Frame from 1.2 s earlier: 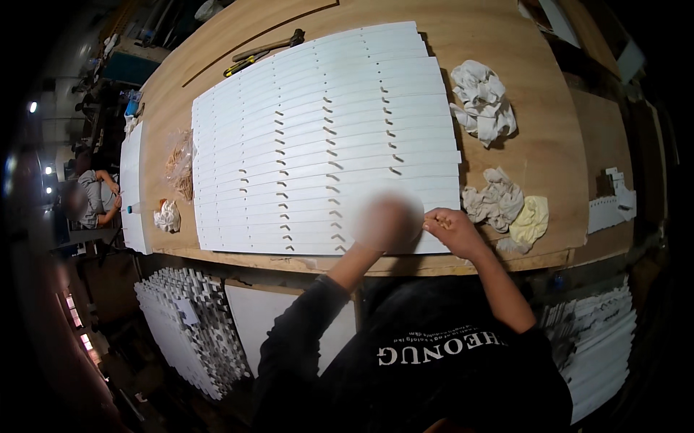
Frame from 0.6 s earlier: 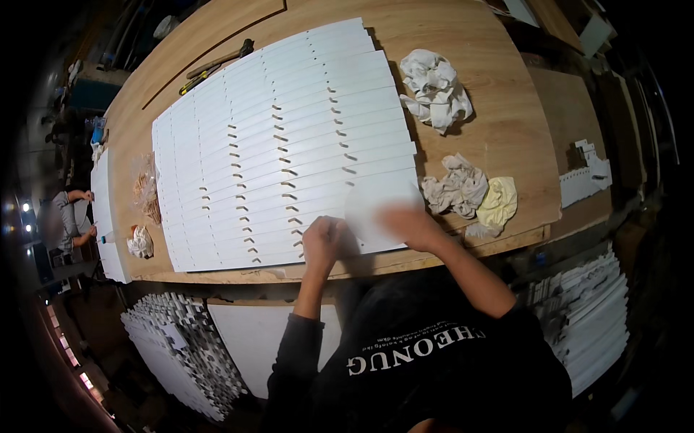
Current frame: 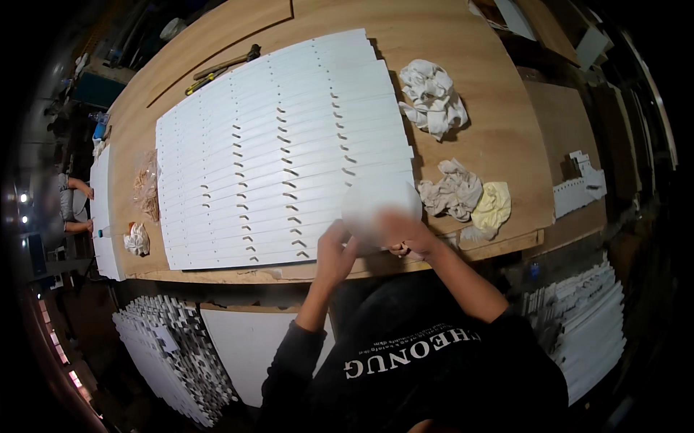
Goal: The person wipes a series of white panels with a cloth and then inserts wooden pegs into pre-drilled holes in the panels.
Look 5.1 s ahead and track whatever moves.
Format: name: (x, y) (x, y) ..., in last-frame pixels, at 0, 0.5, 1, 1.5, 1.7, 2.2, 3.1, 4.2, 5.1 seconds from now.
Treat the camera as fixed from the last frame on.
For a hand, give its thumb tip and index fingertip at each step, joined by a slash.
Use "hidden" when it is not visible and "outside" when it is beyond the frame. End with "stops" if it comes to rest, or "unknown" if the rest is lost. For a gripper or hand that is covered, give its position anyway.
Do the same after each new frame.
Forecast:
handful of wooden pegs: (397, 248) (391, 238) hidden hidden hidden hidden (251, 248) (235, 225) (231, 196)
left hand: (361, 232)/(361, 227) (349, 231)/(346, 233) (367, 247)/(370, 240) (354, 249)/(353, 245) (357, 257)/(357, 249) (357, 272)/(356, 265) (212, 216)/(212, 214) (206, 169)/(209, 173) (215, 177)/(211, 175)
right hand: (383, 222)/(376, 223) (382, 223)/(375, 220) (381, 253)/(371, 242) (390, 238)/(385, 232) (385, 241)/(384, 239) (361, 278)/(353, 270) (244, 230)/(239, 237) (226, 213)/(222, 209) (225, 189)/(228, 184)

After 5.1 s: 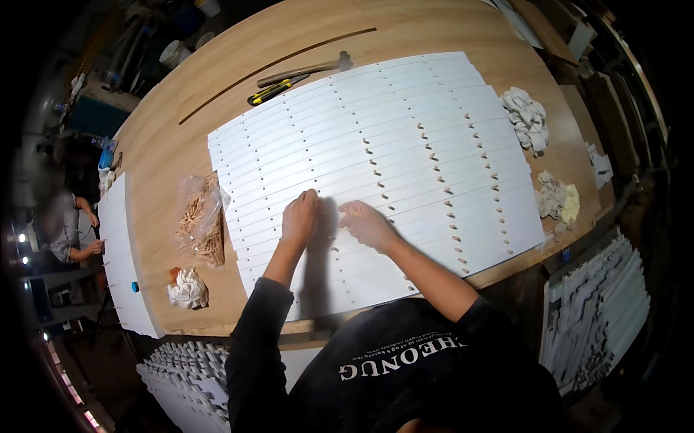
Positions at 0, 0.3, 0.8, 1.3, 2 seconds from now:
left hand: (320, 204)/(313, 202) (325, 196)/(319, 195) (337, 211)/(336, 214) (302, 157)/(298, 157) (349, 220)/(349, 216)

